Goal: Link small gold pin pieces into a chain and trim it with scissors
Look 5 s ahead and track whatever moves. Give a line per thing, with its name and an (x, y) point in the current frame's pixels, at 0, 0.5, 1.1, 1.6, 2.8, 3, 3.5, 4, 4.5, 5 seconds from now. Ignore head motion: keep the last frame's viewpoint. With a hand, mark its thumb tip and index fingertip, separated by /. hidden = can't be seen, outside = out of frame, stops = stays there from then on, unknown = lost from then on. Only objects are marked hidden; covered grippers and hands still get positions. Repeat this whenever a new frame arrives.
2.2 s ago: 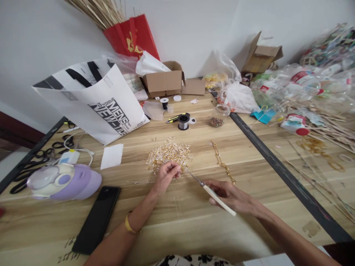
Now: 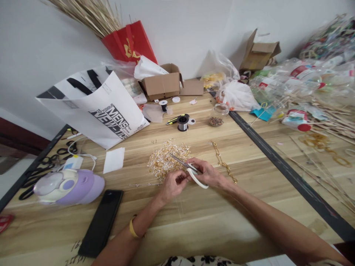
white-handled scissors: (190, 168) (192, 167) (192, 166) (193, 168) (206, 164) (222, 183) (208, 184) (201, 182) (201, 185) (203, 188)
left hand: (189, 180)/(189, 182) (189, 179)/(189, 181) (189, 180)/(188, 181) (191, 179)/(187, 181) (186, 174)/(183, 176) (184, 173)/(182, 175) (185, 175)/(183, 174) (185, 176)/(184, 176) (187, 178)/(186, 178) (187, 178)/(186, 178)
right hand: (188, 178)/(185, 166) (189, 176)/(186, 166) (190, 175)/(186, 165) (195, 173)/(187, 165) (206, 173)/(201, 163) (217, 194)/(212, 180) (205, 196)/(203, 186) (200, 191)/(197, 182) (202, 192)/(198, 186) (205, 193)/(201, 188)

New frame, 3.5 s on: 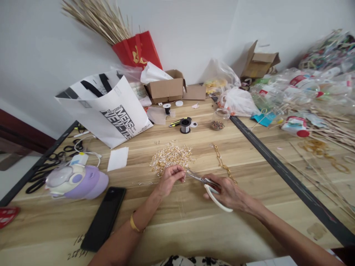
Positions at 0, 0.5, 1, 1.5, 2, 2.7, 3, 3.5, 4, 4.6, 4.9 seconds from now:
white-handled scissors: (209, 185) (202, 182) (202, 185) (204, 188) (212, 199) stops
thin gold pin chain: (158, 182) (158, 181) (158, 181) (158, 182) (154, 181) (169, 179) (170, 178) (174, 180) stops
left hand: (187, 174)/(185, 174) (187, 175)/(186, 175) (189, 177)/(188, 177) (189, 177)/(188, 178) (182, 168)/(181, 170) (178, 165)/(177, 166) (176, 163)/(176, 164) (183, 168)/(183, 170) (182, 169)/(184, 168) (179, 166)/(179, 167) (177, 165)/(178, 167)
right hand: (206, 195)/(204, 185) (201, 190)/(198, 182) (203, 191)/(199, 186) (206, 193)/(202, 188) (217, 200)/(209, 197) (197, 170)/(197, 169) (198, 166)/(198, 169) (183, 176)/(180, 168) (184, 171)/(185, 172) (185, 170)/(185, 171) (185, 169)/(186, 170)

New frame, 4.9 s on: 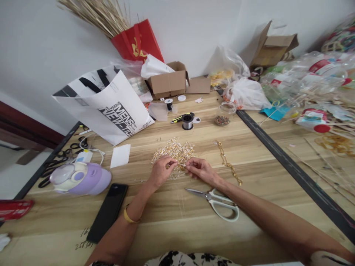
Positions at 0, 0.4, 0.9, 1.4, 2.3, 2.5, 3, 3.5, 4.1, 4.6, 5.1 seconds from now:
thin gold pin chain: (174, 177) (174, 177) (172, 177) (176, 177) (187, 172) (189, 170) (190, 169) (177, 178) (175, 180) (178, 184) (178, 184)
left hand: (177, 164)/(178, 165) (175, 163)/(177, 165) (178, 164)/(176, 163) (183, 171)/(183, 166) (185, 179)/(187, 181) (192, 182)/(189, 185) (189, 174)/(191, 175) (167, 180)/(168, 180) (162, 179)/(162, 183) (158, 181)/(158, 183) (158, 189)/(159, 188)
right hand: (186, 167)/(187, 168) (186, 166)/(187, 167) (186, 168)/(185, 167) (184, 178)/(182, 168) (191, 168)/(188, 167) (191, 168)/(189, 168) (193, 169)/(189, 167) (196, 168)/(191, 168) (192, 178)/(189, 181) (203, 183)/(200, 184) (203, 181)/(201, 183)

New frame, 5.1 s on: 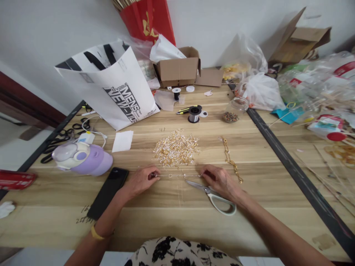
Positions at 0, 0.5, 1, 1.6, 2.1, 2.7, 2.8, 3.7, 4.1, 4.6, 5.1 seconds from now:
thin gold pin chain: (179, 175) (179, 175) (180, 175) (181, 174) (181, 174) (178, 175) (178, 175) (168, 175) (176, 176) (158, 173) (158, 173)
left hand: (158, 177)/(159, 177) (153, 176)/(156, 178) (156, 176)/(157, 181) (156, 175)/(157, 180) (155, 176)/(157, 178) (146, 175)/(149, 173) (145, 175)/(149, 173) (135, 172)/(138, 172) (178, 170)/(178, 172) (197, 173)/(203, 170) (197, 176)/(196, 177)
right hand: (205, 174)/(202, 176) (206, 174)/(205, 175) (207, 172)/(207, 170) (210, 173)/(209, 173) (215, 172)/(208, 171) (215, 172)/(212, 176) (215, 172)/(212, 177) (206, 177)/(205, 182) (204, 178)/(203, 182) (205, 174)/(200, 176) (198, 172)/(197, 174)

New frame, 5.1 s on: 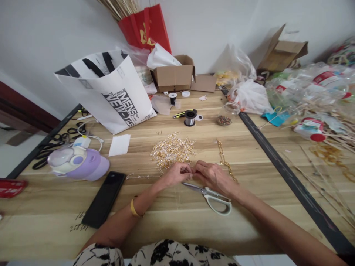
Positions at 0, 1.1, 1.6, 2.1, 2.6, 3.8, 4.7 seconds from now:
small gold pin: hidden hidden hidden hidden (196, 153) (192, 163) (191, 163)
left hand: (194, 178)/(192, 178) (192, 173)/(189, 174) (191, 170)/(189, 171) (190, 167)/(187, 169) (191, 168)/(188, 169) (195, 169)/(192, 171) (194, 167)/(191, 170)
right hand: (194, 174)/(193, 175) (210, 159)/(210, 161) (203, 160)/(203, 160) (203, 159)/(203, 161) (201, 156)/(199, 157) (193, 163)/(192, 161) (194, 168)/(190, 165)

